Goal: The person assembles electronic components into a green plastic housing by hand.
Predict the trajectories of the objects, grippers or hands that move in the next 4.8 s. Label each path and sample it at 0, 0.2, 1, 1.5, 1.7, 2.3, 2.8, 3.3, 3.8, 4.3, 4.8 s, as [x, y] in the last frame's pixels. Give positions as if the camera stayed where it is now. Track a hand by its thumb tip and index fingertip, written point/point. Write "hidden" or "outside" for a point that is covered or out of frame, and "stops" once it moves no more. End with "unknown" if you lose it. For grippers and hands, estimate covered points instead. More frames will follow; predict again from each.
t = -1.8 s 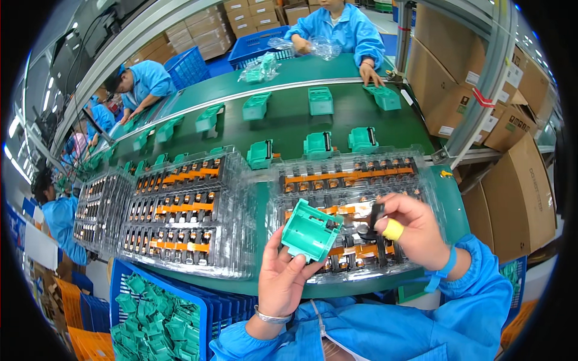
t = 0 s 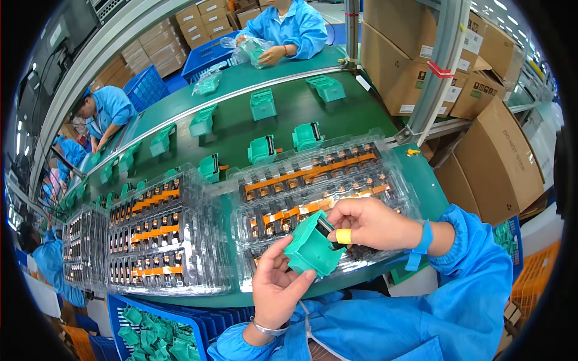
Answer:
green plastic housing: [313, 245] [322, 212] [307, 137] stops
green plastic housing: hidden hidden hidden hidden hidden [145, 360] [240, 289] [283, 241] [289, 241] [295, 245] [303, 252]
black component with orange ribbon cable: [328, 231] [340, 194] [333, 132] stops
black component with orange ribbon cable: hidden hidden hidden hidden hidden [319, 188] [336, 188] [314, 219] [305, 223] [308, 233] [318, 240]
left hand: [314, 273]/[289, 236] [310, 270]/[276, 231] outside outside outside outside/[130, 360] [216, 323]/[231, 270] [299, 260]/[258, 225] [303, 257]/[268, 227] [309, 262]/[281, 234] [318, 269]/[297, 239]
right hand: [331, 238]/[330, 229] [346, 195]/[345, 186] [357, 117]/[363, 112] [307, 229]/[296, 220] [300, 232]/[294, 220] [325, 188]/[317, 175] [337, 192]/[336, 184] [325, 232]/[318, 214] [312, 237]/[312, 221] [310, 237]/[312, 224] [318, 252]/[327, 238]

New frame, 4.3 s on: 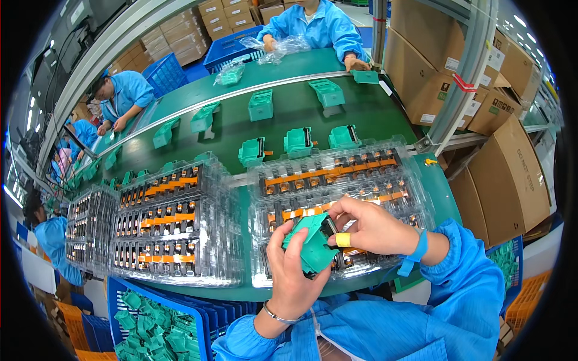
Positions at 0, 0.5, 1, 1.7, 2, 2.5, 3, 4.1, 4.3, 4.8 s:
green plastic housing: [312, 243] [320, 250] [338, 239] [378, 127] [374, 134] [348, 138] stops
green plastic housing: hidden hidden hidden hidden hidden hidden hidden outside [122, 360] [259, 255]
black component with orange ribbon cable: [329, 232] [338, 239] [360, 221] [388, 122] [383, 130] hidden hidden hidden hidden [358, 131]
black component with orange ribbon cable: hidden hidden hidden hidden hidden hidden [301, 212] [328, 188] [331, 197] [333, 191]
left hand: [326, 261]/[304, 230] [334, 269]/[319, 237] [338, 264]/[311, 225] [245, 299]/[231, 286] [216, 312]/[204, 303] [225, 309]/[217, 305] outside outside outside/[119, 353] [255, 263]/[262, 244]
right hand: [331, 236]/[334, 223] [336, 251]/[346, 238] [366, 231]/[366, 221] [385, 124]/[392, 125] [381, 135]/[391, 135] [306, 239]/[296, 222] [314, 219]/[312, 208] [330, 190]/[332, 184] [332, 192]/[334, 183] [335, 196]/[336, 187]

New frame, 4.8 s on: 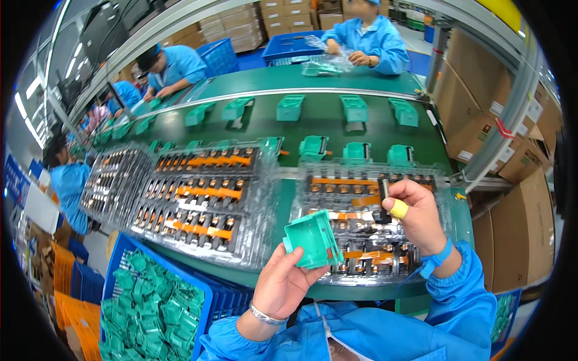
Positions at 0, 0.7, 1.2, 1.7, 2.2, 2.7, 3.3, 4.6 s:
green plastic housing: [312, 240] [338, 227] [342, 233] [349, 239] [439, 144] [419, 157] [404, 154] [404, 154]
black component with orange ribbon cable: [384, 199] [366, 212] [368, 217] [378, 225] [449, 145] [428, 155] hidden hidden
left hand: [299, 250]/[307, 234] [341, 251]/[327, 240] [344, 259]/[330, 245] [351, 268]/[335, 246] [289, 272]/[277, 253] [188, 298]/[175, 290] [132, 318]/[121, 312] [100, 312]/[90, 296]
right hand: [386, 203]/[387, 195] [365, 226]/[368, 217] [363, 228]/[362, 218] [369, 238]/[375, 228] [450, 149]/[456, 143] [423, 158]/[430, 161] [336, 234]/[324, 215] [374, 201]/[376, 191]

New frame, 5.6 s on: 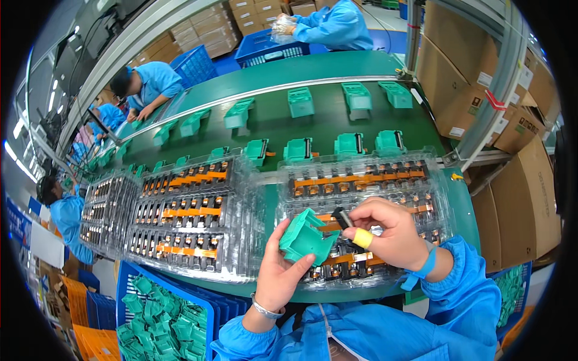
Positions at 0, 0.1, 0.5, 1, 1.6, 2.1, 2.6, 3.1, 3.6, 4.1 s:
green plastic housing: [308, 238] [311, 238] [316, 240] [322, 241] [405, 134] [403, 139] [391, 145] stops
black component with orange ribbon cable: [343, 220] [340, 221] [339, 221] [340, 229] [427, 128] [413, 134] [386, 140] stops
left hand: [314, 257]/[289, 222] [319, 257]/[293, 221] [322, 260]/[300, 222] [326, 259]/[308, 222] [301, 277]/[284, 240] [185, 327]/[178, 318] [158, 320]/[153, 314] [138, 349]/[133, 344] outside outside
right hand: [349, 233]/[352, 220] [347, 232]/[350, 220] [341, 231]/[342, 222] [341, 238]/[344, 228] [424, 140]/[431, 136] [408, 137]/[416, 139] [419, 152]/[415, 147] [421, 250]/[415, 249] unknown

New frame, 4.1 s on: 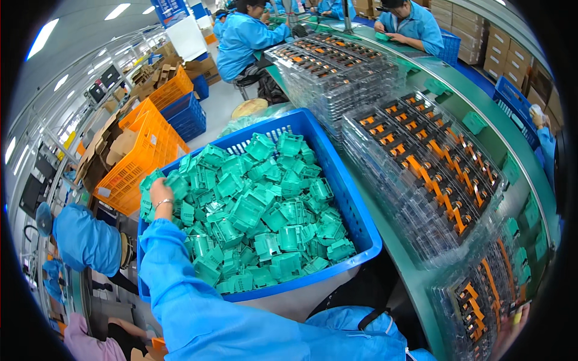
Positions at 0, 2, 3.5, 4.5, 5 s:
green plastic housing: [173, 185] [476, 298] [528, 287] [529, 275] [529, 275]
black component with orange ribbon cable: hidden [495, 295] [528, 291] hidden hidden
left hand: [165, 185]/[163, 180] [484, 298]/[488, 278] [444, 284]/[455, 269] [390, 270]/[397, 261] [191, 279]/[181, 259]

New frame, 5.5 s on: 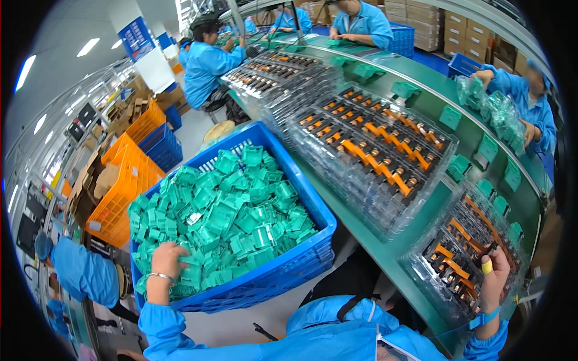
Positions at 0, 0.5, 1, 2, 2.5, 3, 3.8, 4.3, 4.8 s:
green plastic housing: hidden [375, 251] [441, 233] [447, 259] [502, 240] [514, 242] [517, 230] stops
black component with orange ribbon cable: [490, 250] [488, 255] [489, 257] [466, 263] [520, 246] [522, 245] [523, 235] [523, 235] hidden
black component with orange ribbon cable: hidden hidden hidden hidden hidden hidden hidden [459, 298] [503, 279]
left hand: [181, 265]/[184, 255] [378, 239]/[386, 234] [449, 245]/[448, 235] [454, 276]/[457, 260] [457, 275]/[462, 233] [336, 228]/[337, 218] [311, 215]/[311, 207] [229, 236]/[224, 228] [238, 245]/[228, 233]
right hand: [485, 257]/[486, 261] [487, 259]/[488, 256] [492, 263]/[498, 253] [474, 267]/[478, 259] [521, 255]/[522, 251] [521, 244]/[521, 248] [520, 257]/[520, 249] [457, 304]/[463, 290] [505, 281]/[508, 272]

